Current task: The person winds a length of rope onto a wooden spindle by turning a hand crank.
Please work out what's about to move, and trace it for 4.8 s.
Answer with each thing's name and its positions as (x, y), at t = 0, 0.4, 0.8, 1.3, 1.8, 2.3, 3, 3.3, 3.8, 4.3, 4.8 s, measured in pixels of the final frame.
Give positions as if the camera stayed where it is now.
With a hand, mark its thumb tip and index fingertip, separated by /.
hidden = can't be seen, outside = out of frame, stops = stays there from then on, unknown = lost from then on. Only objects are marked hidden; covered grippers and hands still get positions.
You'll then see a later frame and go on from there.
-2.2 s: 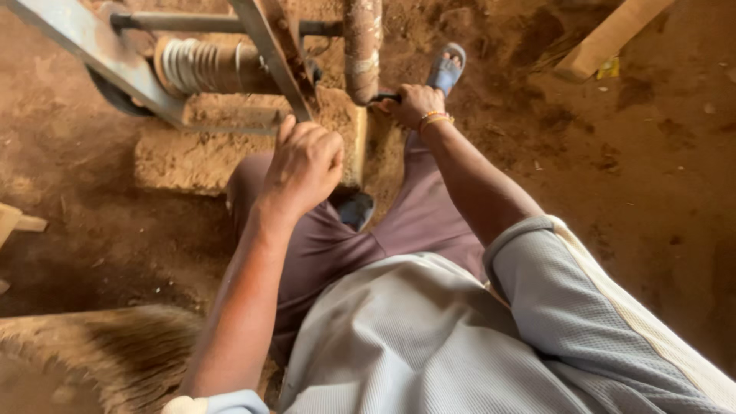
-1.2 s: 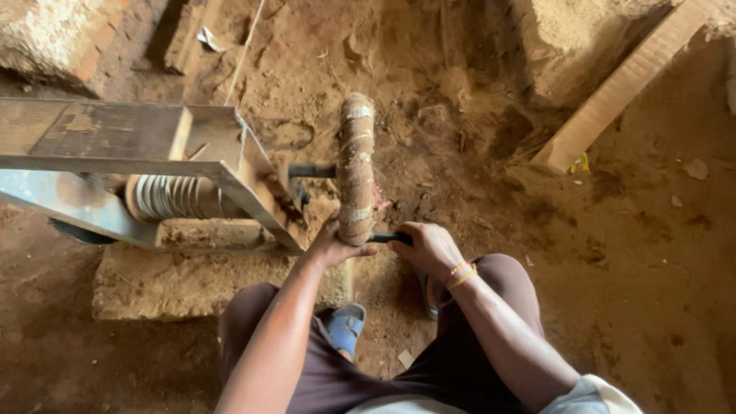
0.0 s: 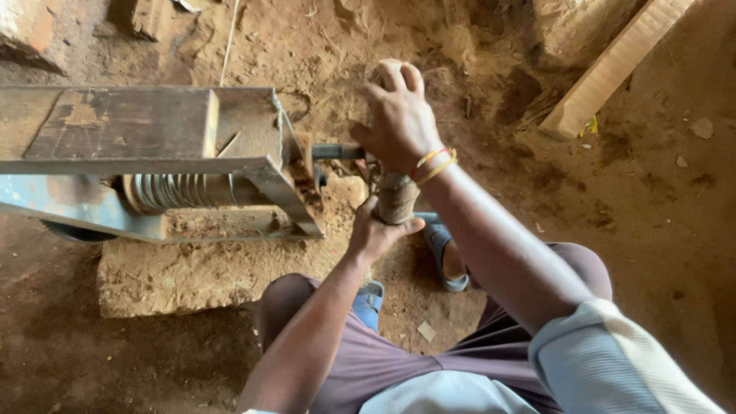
cloth-wrapped crank wheel with metal handle: (394, 152) (398, 150) (395, 146) (399, 147) (396, 145) (395, 142) (402, 142) (408, 142) (400, 146) stops
left hand: (422, 223)/(404, 203) (418, 217)/(403, 199) (410, 223)/(397, 214) (409, 205)/(407, 200) (409, 227)/(397, 215) (407, 220)/(398, 210) (418, 209)/(411, 192) (421, 195)/(416, 188) (405, 199)/(376, 163) (410, 215)/(399, 192) (404, 213)/(384, 176)
right hand: (354, 126)/(361, 90) (365, 110)/(363, 89) (366, 94)/(360, 88) (372, 90)/(357, 79) (372, 82)/(356, 73) (369, 80)/(353, 78) (402, 129)/(418, 77) (427, 152)/(441, 123) (416, 115)/(438, 110) (413, 90)/(438, 99) (411, 71)/(435, 77)

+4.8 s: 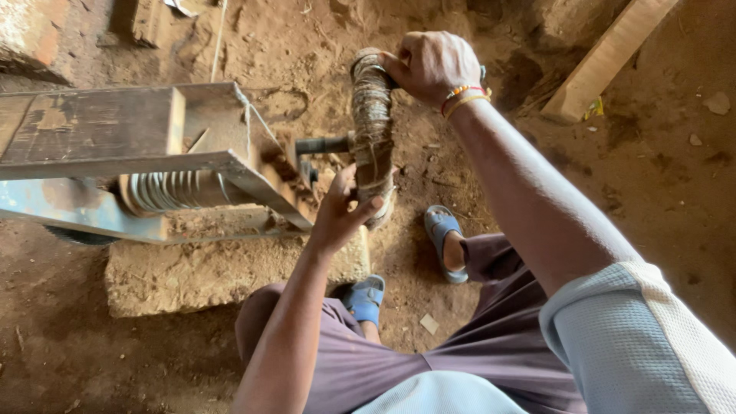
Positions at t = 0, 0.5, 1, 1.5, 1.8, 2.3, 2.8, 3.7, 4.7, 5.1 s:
left hand: (379, 203)/(363, 167) (396, 224)/(386, 191) (390, 216)/(384, 192) (392, 196)/(383, 189) (394, 191)/(382, 185) (397, 211)/(386, 198) (394, 191)/(378, 171) (396, 195)/(369, 162) (398, 165)/(367, 137) (404, 179)/(345, 131)
right hand: (380, 59)/(407, 63) (381, 44)/(406, 54) (379, 37)/(402, 51) (383, 32)/(405, 44) (389, 43)/(407, 57) (384, 52)/(405, 72) (387, 64)/(400, 71) (399, 100)/(395, 97) (401, 126)/(400, 123) (393, 133)/(397, 129)

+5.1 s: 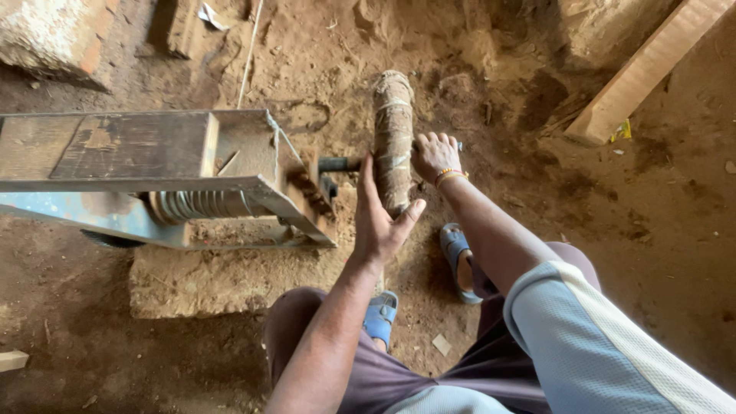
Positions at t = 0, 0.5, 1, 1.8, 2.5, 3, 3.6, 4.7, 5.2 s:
left hand: (423, 201)/(367, 151) (416, 193)/(375, 148) (413, 197)/(390, 157) (407, 149)/(380, 99) (398, 125)/(374, 76) (400, 112)/(376, 68) (399, 98)/(380, 65) (397, 120)/(396, 77) (408, 92)/(394, 71)
right hand: (414, 149)/(418, 145) (407, 172)/(418, 168) (409, 187)/(415, 183) (401, 228)/(407, 211) (406, 230)/(409, 211) (410, 235)/(420, 229) (422, 242)/(429, 234) (434, 240)/(428, 222) (450, 219)/(448, 204)

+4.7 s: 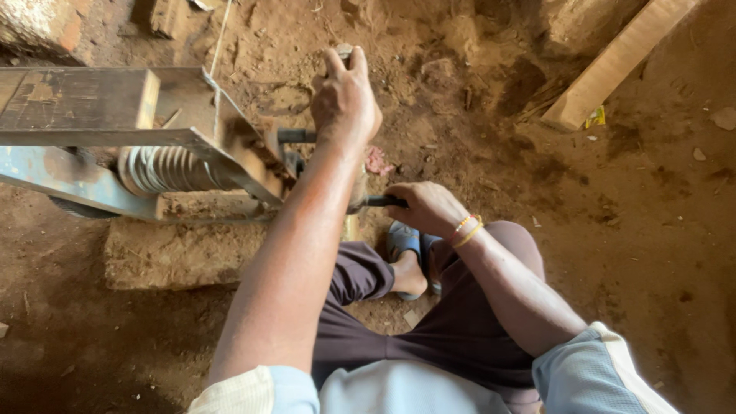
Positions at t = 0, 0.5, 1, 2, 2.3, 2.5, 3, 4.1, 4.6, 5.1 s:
cloth-wrapped crank wheel with metal handle: (354, 136) (362, 129) (365, 125) (366, 123) (365, 122) (361, 120) (355, 126) (359, 125) (354, 128) (351, 126)
left hand: (355, 94)/(353, 51) (367, 67)/(355, 46) (369, 67)/(356, 50) (377, 54)/(366, 49) (386, 52)/(361, 30) (376, 52)/(362, 41) (371, 101)/(354, 43) (376, 75)/(366, 62) (375, 50)/(358, 52) (373, 123)/(354, 72)
right hand: (390, 212)/(386, 195) (400, 189)/(399, 175) (410, 175)/(409, 164) (419, 129)/(421, 126) (417, 116)/(423, 113) (413, 115)/(419, 112) (412, 114)/(420, 115) (410, 68)/(422, 75) (409, 48)/(422, 60) (410, 26)/(421, 39)

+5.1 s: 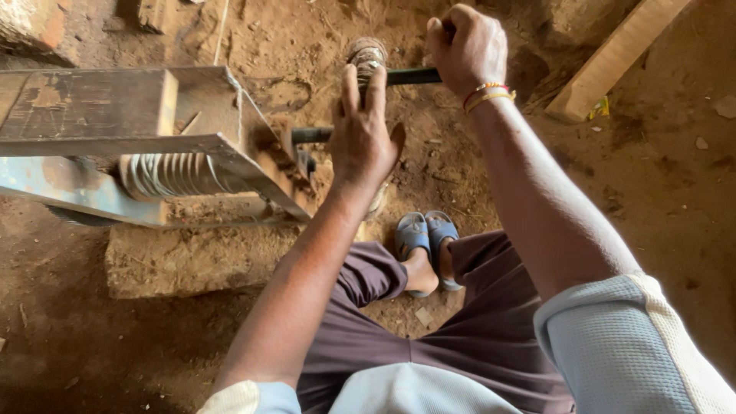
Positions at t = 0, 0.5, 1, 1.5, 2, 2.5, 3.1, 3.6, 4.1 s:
left hand: (390, 123)/(373, 69) (401, 144)/(375, 92) (380, 126)/(375, 74) (375, 110)/(376, 50) (374, 89)/(371, 46) (379, 90)/(366, 37) (372, 117)/(370, 65) (375, 83)/(373, 58) (375, 66)/(368, 61)
right hand: (433, 19)/(443, 33) (427, 6)/(438, 22) outside/(438, 13) (416, 2)/(429, 20) (398, 62)/(412, 48) (395, 64)/(410, 56) (387, 78)/(402, 73) (392, 99)/(404, 92) (390, 128)/(404, 123)

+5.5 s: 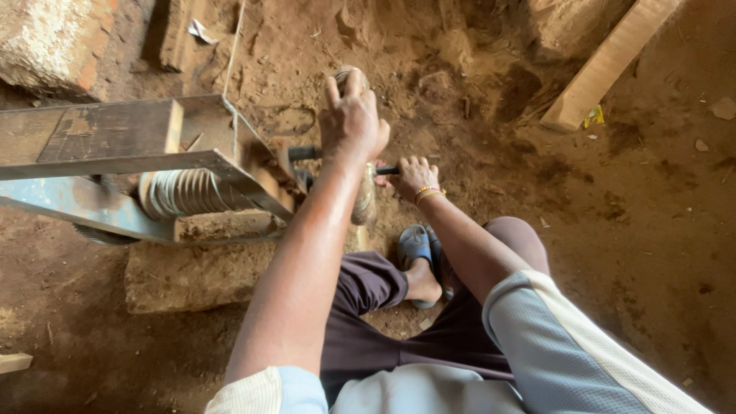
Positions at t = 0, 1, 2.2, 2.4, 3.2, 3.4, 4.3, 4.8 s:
cloth-wrapped crank wheel with metal handle: (358, 149) (355, 152) (361, 154) (360, 152) (357, 145) (359, 146) (358, 134) (356, 146)
left hand: (375, 123)/(363, 102) (362, 144)/(354, 101) (360, 110)/(353, 85) (355, 104)/(352, 85) (354, 89)/(347, 78) (358, 85)/(351, 79) (371, 79)/(361, 77) (338, 202)/(354, 192)
right hand: (389, 178)/(400, 168) (388, 206)/(399, 191) (395, 219)/(405, 211) (395, 220)/(404, 213) (403, 220)/(400, 207) (393, 212)/(398, 175) (338, 161)/(357, 101) (342, 146)/(355, 85)

